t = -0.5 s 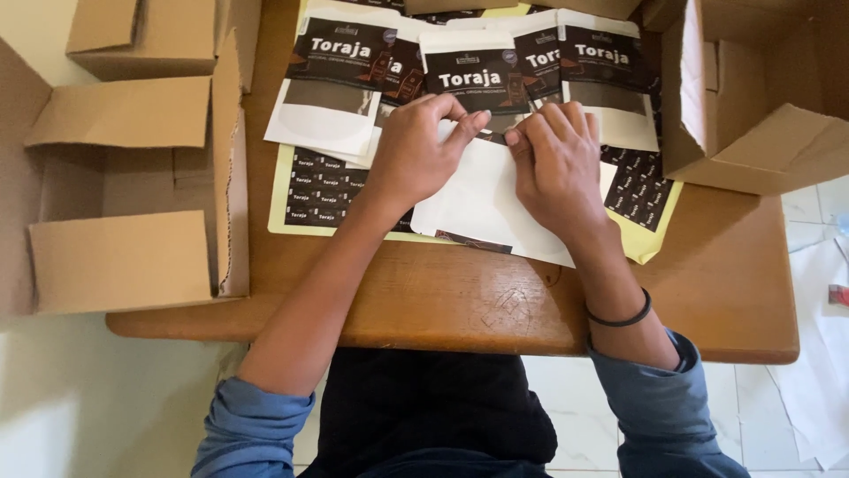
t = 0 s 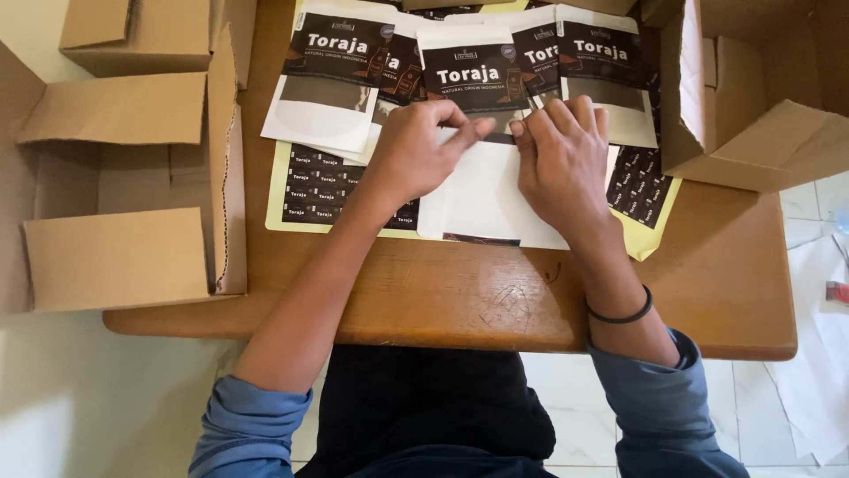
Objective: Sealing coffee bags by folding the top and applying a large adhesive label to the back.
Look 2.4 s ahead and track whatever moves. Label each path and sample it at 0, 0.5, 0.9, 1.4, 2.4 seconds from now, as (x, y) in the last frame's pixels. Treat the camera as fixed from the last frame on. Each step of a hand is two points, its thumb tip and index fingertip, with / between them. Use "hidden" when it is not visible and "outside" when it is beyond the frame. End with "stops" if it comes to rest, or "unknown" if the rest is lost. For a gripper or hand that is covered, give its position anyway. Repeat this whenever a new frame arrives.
white coffee pouch with dark label edges: (512, 194) (506, 194) (499, 193) (498, 192) (493, 98)
left hand: (494, 123)/(473, 144) (489, 115)/(467, 138) (482, 127)/(462, 140) (491, 121)/(464, 141) (491, 154)/(482, 132)
right hand: (514, 122)/(530, 142) (518, 120)/(535, 142) (522, 118)/(538, 140) (517, 121)/(531, 141) (580, 82)/(569, 128)

